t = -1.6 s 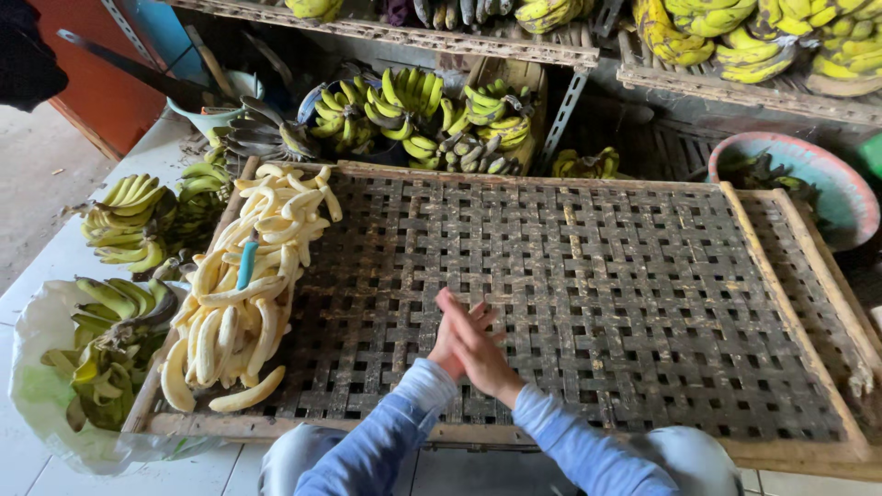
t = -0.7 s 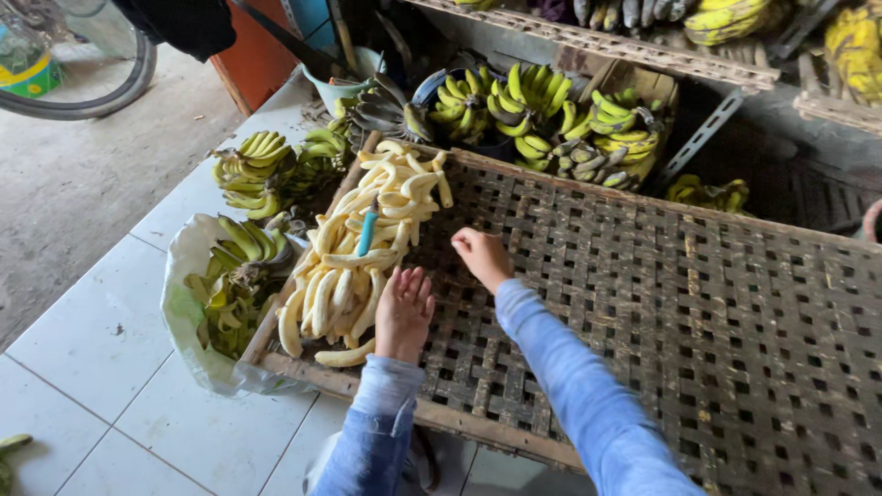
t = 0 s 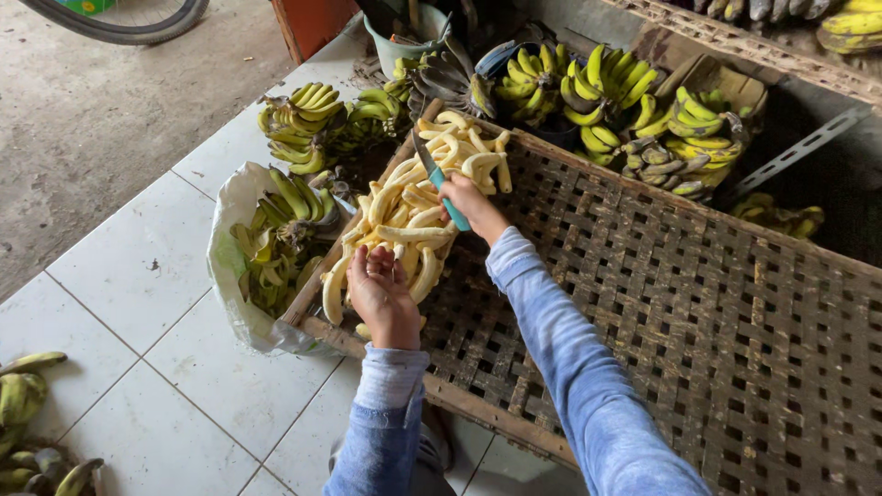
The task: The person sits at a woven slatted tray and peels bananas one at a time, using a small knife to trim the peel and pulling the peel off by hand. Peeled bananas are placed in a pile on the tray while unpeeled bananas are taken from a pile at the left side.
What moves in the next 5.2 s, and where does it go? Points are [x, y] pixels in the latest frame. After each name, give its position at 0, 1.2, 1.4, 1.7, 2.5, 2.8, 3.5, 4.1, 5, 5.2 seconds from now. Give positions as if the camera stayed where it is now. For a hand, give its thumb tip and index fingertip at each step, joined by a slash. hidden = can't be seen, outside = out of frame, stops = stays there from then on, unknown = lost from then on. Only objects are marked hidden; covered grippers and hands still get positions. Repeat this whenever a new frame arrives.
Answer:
small knife with teal handle: [437, 176] [584, 267] [602, 288] [609, 297] [608, 367] [604, 365] [595, 345] [606, 334] [618, 324] [618, 315]
peeled banana: [413, 234] [547, 283] [573, 287] [589, 294] [569, 297] [571, 300] [591, 316] [579, 315] [568, 371] [568, 371]
left hand: [356, 252]/[363, 252] [518, 241]/[552, 236] [557, 250]/[569, 236] [570, 247]/[580, 222] [528, 249]/[540, 235] [530, 249]/[542, 243] [554, 263]/[568, 258] [546, 272]/[560, 266] [523, 282]/[507, 260] [429, 255]/[405, 242]
right hand: [430, 180]/[424, 185] [566, 267]/[552, 262] [574, 296]/[569, 286] [591, 306]/[581, 299] [604, 373]/[604, 333] [602, 376]/[602, 339] [598, 350]/[595, 314] [585, 319]/[582, 289] [619, 335]/[624, 291] [618, 326]/[638, 290]

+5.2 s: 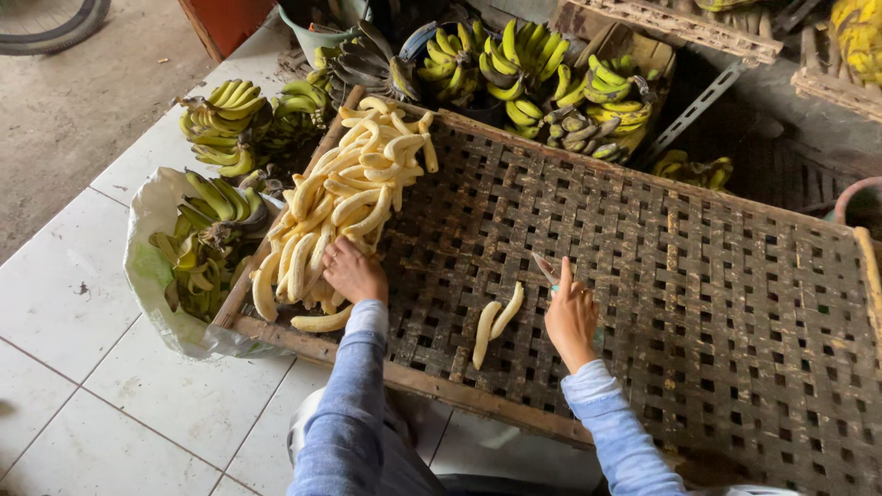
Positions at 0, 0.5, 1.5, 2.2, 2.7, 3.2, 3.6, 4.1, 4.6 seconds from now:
small knife with teal handle: [553, 280] [519, 272] [489, 324] [514, 303] [527, 292] [553, 297] [550, 292] [556, 305] [511, 327]
peeled banana: [347, 269] [445, 251] [455, 274] [478, 290] [507, 329] [514, 343] stops
peeled banana: [373, 218] [373, 218] [373, 218] [373, 218] [373, 218] [378, 204] [436, 203] [542, 263] [499, 266]
left hand: [369, 242]/[342, 231] [417, 241]/[396, 216] [423, 238]/[440, 239] [465, 252]/[479, 259] [505, 284]/[497, 269] [375, 209]/[367, 199] [440, 193]/[420, 183] [538, 265]/[527, 245] [465, 227]/[479, 222]
right hand: [557, 290]/[571, 254] [525, 289]/[516, 269] [492, 330]/[486, 296] [498, 289]/[494, 263] [527, 301]/[529, 269] [550, 302]/[572, 272] [549, 304]/[571, 278] [525, 302]/[523, 299] [517, 340]/[522, 303]

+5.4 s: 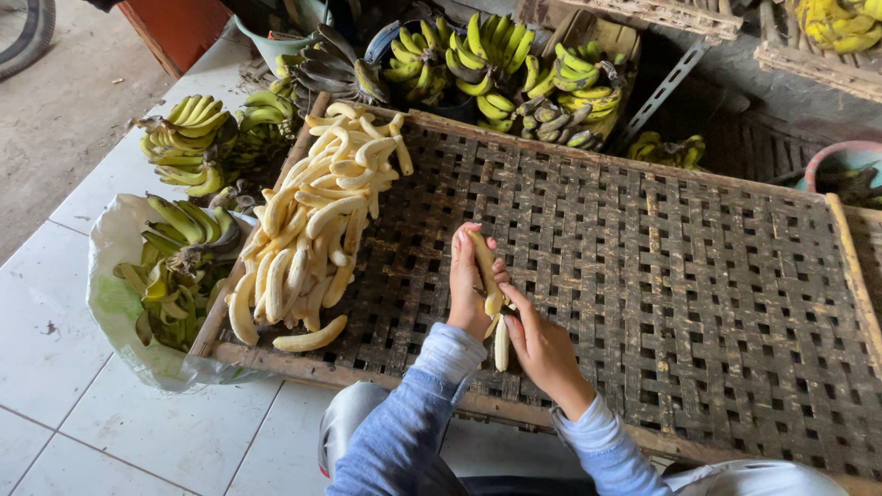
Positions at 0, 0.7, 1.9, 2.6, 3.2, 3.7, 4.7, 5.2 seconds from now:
small knife with teal handle: [504, 306] hidden [539, 289] [504, 335] [500, 319] [526, 302] [563, 279] [542, 286]
peeled banana: [485, 271] [508, 293] [535, 322] stops
peeled banana: [332, 211] [332, 211] [345, 196] [463, 272] [472, 277] [492, 289] [520, 314] [520, 314]
left hand: [461, 234]/[473, 230] [492, 254]/[509, 256] [355, 200]/[357, 171] [425, 237]/[434, 230] [441, 239]/[454, 233] [470, 251]/[483, 249] [394, 245]/[372, 219] [317, 250]/[312, 248]
right hand: [508, 318]/[510, 286] [527, 295]/[524, 264] [539, 302]/[555, 269] [511, 345]/[503, 309] [504, 327]/[500, 295] [508, 308]/[507, 277] [562, 293]/[576, 259] [539, 295]/[560, 265]

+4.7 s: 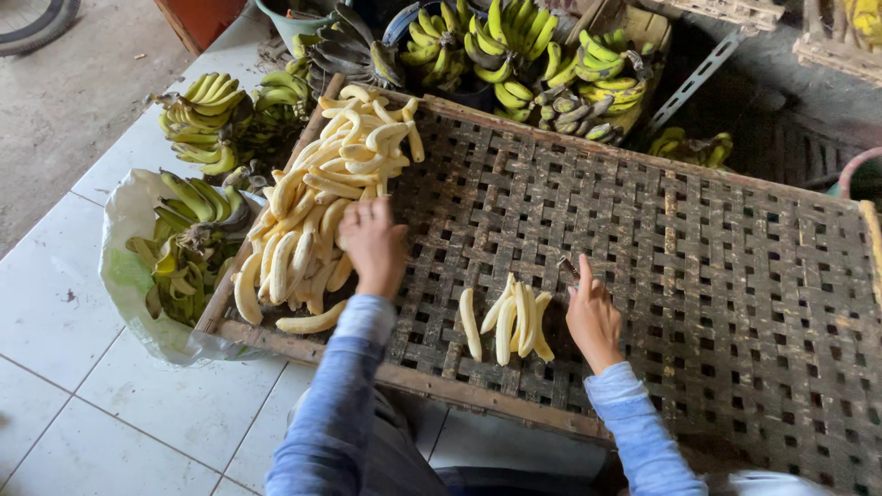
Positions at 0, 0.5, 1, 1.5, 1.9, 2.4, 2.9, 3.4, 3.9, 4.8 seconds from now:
small knife with teal handle: [573, 276] [550, 282] [543, 294] [517, 320] [495, 331] [488, 333] [485, 316] [496, 302] [516, 291] [544, 277]
peeled banana: [302, 249] [302, 246] [310, 245] [460, 269] [457, 273] [458, 272] [464, 273] [475, 281] [493, 291] [516, 307]
left hand: [402, 232]/[381, 205] [326, 234]/[321, 231] [324, 244]/[319, 226] [428, 228]/[431, 212] [419, 235]/[425, 224] [427, 234]/[434, 222] [445, 231]/[456, 221] [464, 241]/[482, 231] [489, 251]/[508, 244] [517, 257]/[540, 270]
right hand: [572, 290]/[588, 256] [546, 291]/[570, 262] [539, 303]/[561, 273] [520, 313]/[507, 290] [502, 343]/[495, 309] [496, 343]/[492, 305] [490, 328]/[490, 296] [499, 316]/[498, 283] [513, 301]/[511, 272] [547, 288]/[553, 265]

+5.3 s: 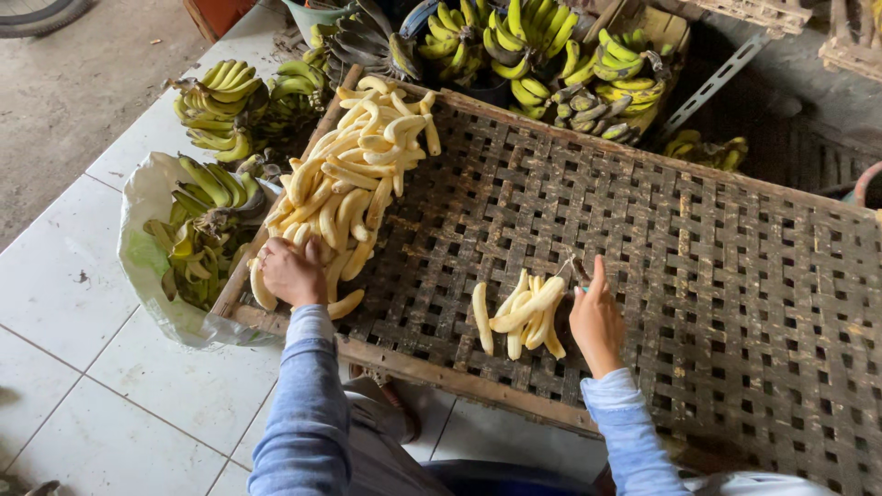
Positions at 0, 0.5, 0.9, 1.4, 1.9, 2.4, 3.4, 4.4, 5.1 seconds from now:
small knife with teal handle: [580, 278] [555, 289] [519, 321] [509, 319] [512, 324] [513, 317] hidden [595, 280] [569, 293]
peeled banana: [292, 262] [302, 220] [488, 258] [490, 254] [491, 256] [489, 260] [512, 288] [527, 269] [527, 269]
left hand: [315, 237]/[286, 240] [325, 224]/[291, 200] [463, 222]/[477, 207] [464, 217]/[503, 204] [467, 214]/[483, 207] [468, 215]/[482, 219] [512, 246]/[523, 249] [365, 318]/[343, 284] [348, 311]/[349, 288]
right hand: [579, 287]/[604, 255] [555, 301]/[574, 269] [525, 333]/[528, 298] [516, 330]/[517, 293] [519, 337]/[525, 297] [520, 328]/[522, 292] [531, 286]/[534, 258] [596, 294]/[618, 260] [567, 305]/[590, 271]

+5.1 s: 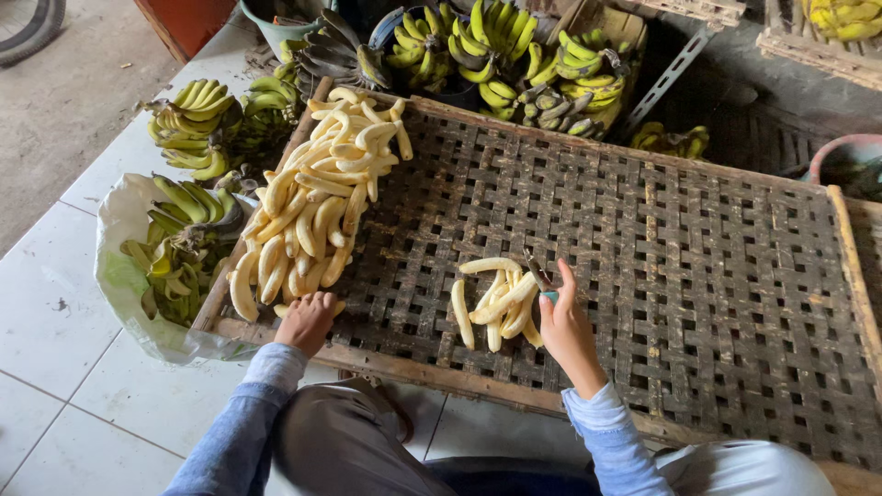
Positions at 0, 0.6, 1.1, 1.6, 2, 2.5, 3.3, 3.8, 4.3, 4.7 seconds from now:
small knife with teal handle: [544, 285] [509, 313] [496, 310] [496, 307] [494, 302] [514, 281] [538, 257] [545, 280] [533, 289] [464, 320]
curved peeled banana: [310, 311] [452, 267] [462, 252] [472, 251] [474, 261] [483, 274] [506, 300] stops
yellowish peeled banana: [277, 192] [277, 192] [277, 192] [277, 192] [277, 192] [277, 192] [277, 192] [272, 187] [266, 169] [391, 244]
left hand: [332, 319]/[331, 296] [415, 242]/[429, 221] [435, 220]/[447, 221] [445, 214]/[458, 218] [452, 221]/[464, 226] [475, 235]/[485, 243] [485, 243]/[474, 227] [286, 159]/[250, 148] [268, 178]/[249, 128] [366, 204]/[375, 189]
right hand: [544, 297]/[563, 262] [518, 306]/[490, 287] [497, 318]/[495, 289] [503, 321]/[504, 288] [496, 312]/[501, 278] [498, 291]/[502, 257] [553, 275]/[554, 236] [547, 292]/[563, 256] [530, 302]/[543, 268] [458, 334]/[458, 301]

